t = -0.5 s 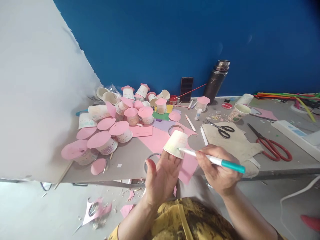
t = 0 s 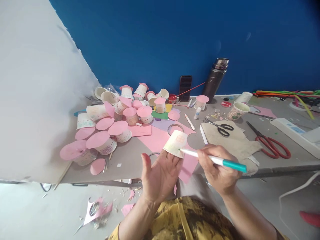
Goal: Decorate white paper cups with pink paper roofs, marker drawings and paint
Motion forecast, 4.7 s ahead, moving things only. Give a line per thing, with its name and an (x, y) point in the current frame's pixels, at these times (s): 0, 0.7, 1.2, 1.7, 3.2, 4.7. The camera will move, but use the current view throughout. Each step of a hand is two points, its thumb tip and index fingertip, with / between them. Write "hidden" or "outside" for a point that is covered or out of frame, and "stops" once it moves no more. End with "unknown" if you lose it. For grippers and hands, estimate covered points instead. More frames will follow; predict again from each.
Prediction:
white paper cup with drawings: (175, 143) (174, 142) (182, 151) (187, 154) (164, 147) (169, 143)
white marker with teal cap: (213, 159) (201, 161) (212, 139) (209, 141) (193, 164) (199, 163)
left hand: (141, 150)/(172, 136) (144, 151)/(171, 135) (149, 149)/(179, 145) (145, 156)/(180, 153) (132, 157)/(160, 141) (137, 148)/(162, 139)
right hand: (199, 153)/(198, 159) (192, 152)/(191, 160) (206, 140)/(202, 133) (200, 143)/(198, 133) (180, 160)/(178, 159) (189, 154)/(186, 156)

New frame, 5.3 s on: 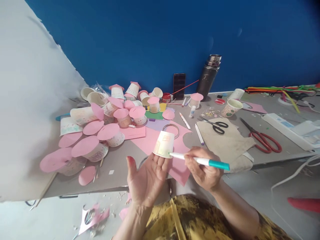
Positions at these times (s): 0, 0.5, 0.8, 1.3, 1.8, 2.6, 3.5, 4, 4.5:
white paper cup with drawings: (164, 144) (164, 146) (164, 147) (153, 142) (159, 136) (171, 141) (162, 139) (157, 139) (152, 139)
white marker with teal cap: (199, 161) (190, 166) (198, 158) (246, 135) (237, 130) (213, 158) (290, 114) (241, 96) (244, 102)
left hand: (130, 154)/(157, 141) (130, 158)/(156, 140) (129, 156)/(158, 141) (127, 153)/(149, 140) (129, 144)/(156, 136) (139, 145)/(167, 140) (136, 147)/(157, 136) unknown
right hand: (188, 156)/(184, 157) (181, 158)/(177, 159) (189, 152)/(186, 155) (237, 134)/(237, 127) (229, 131)/(230, 123) (203, 156)/(197, 152) (277, 109)/(270, 109) (238, 97)/(237, 102) (248, 109)/(252, 104)

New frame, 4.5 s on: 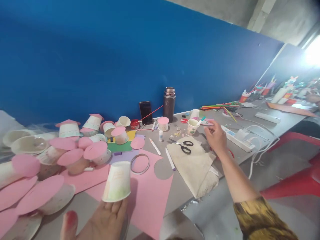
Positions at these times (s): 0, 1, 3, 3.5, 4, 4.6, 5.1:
white paper cup with drawings: (118, 181) (98, 185) hidden hidden hidden (89, 185) (83, 192)
red paintbrush: (150, 113) (150, 113) (148, 115) (148, 110) (152, 104) (168, 172) (166, 179)
left hand: (77, 209)/(108, 181) (40, 230)/(86, 184) unknown
right hand: (204, 128)/(206, 123) (156, 147)/(156, 144) (151, 102)/(153, 104) (146, 101)/(148, 102) (150, 100)/(151, 105) (165, 175)/(162, 175) (160, 185)/(154, 186)

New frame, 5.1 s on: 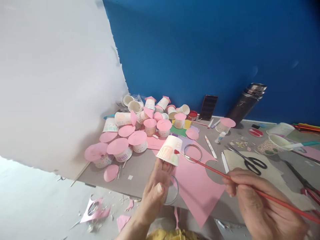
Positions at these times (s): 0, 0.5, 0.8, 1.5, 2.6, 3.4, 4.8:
white paper cup with drawings: (170, 150) (173, 153) (175, 153) (176, 153) (176, 153) (176, 152) (185, 161)
red paintbrush: (245, 185) (249, 189) (252, 189) (253, 193) (254, 190) (264, 189) (268, 199)
left hand: (161, 181)/(168, 145) (150, 170)/(170, 146) (146, 161)/(170, 146) (147, 155)/(170, 151) (149, 154)/(171, 151) (150, 154)/(175, 154) (154, 168)/(181, 150)
right hand: (242, 187)/(234, 183) (246, 189)/(238, 187) (252, 193)/(245, 190) (249, 194)/(243, 190) (254, 194)/(248, 192) (273, 196)/(258, 187) (290, 210)/(262, 192)

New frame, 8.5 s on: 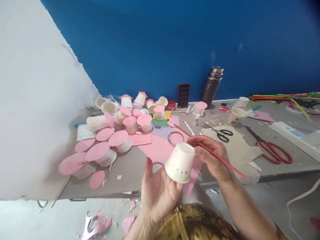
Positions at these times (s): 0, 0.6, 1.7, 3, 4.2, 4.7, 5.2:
white paper cup with drawings: (180, 163) (178, 156) (158, 146) (158, 148) (160, 153) (163, 156) (163, 155)
red paintbrush: (207, 150) (203, 143) (216, 166) (219, 166) (236, 171) (239, 180) (243, 174)
left hand: (151, 157)/(180, 153) (139, 163)/(173, 150) (122, 159)/(154, 139) (122, 162)/(152, 140) (192, 223)/(169, 156) (193, 216)/(172, 159) (194, 206)/(175, 158)
right hand: (192, 148)/(188, 141) (190, 141)/(185, 134) (227, 169)/(217, 168) (216, 171)/(218, 171) (272, 185)/(256, 180) (265, 184)/(244, 186) (272, 181)/(254, 181)

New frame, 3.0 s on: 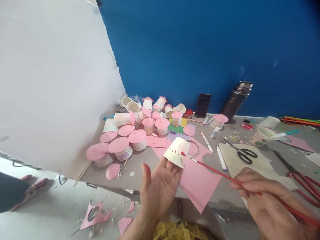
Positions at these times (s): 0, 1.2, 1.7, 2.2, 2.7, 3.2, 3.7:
white paper cup with drawings: (177, 152) (181, 158) (184, 162) (182, 161) (181, 162) (183, 162) (189, 163)
red paintbrush: (247, 187) (267, 197) (274, 209) (279, 204) (280, 205) (274, 198) (281, 206)
left hand: (143, 158)/(171, 144) outside/(190, 163) (212, 234)/(193, 166) (211, 224)/(195, 166) (213, 230)/(194, 166) (213, 228)/(196, 166) (214, 231)/(203, 170)
right hand: (243, 191)/(247, 192) outside/(295, 215) (314, 223)/(281, 218) outside/(295, 216) (309, 216)/(281, 209) (314, 213)/(286, 207) (319, 219)/(287, 212)

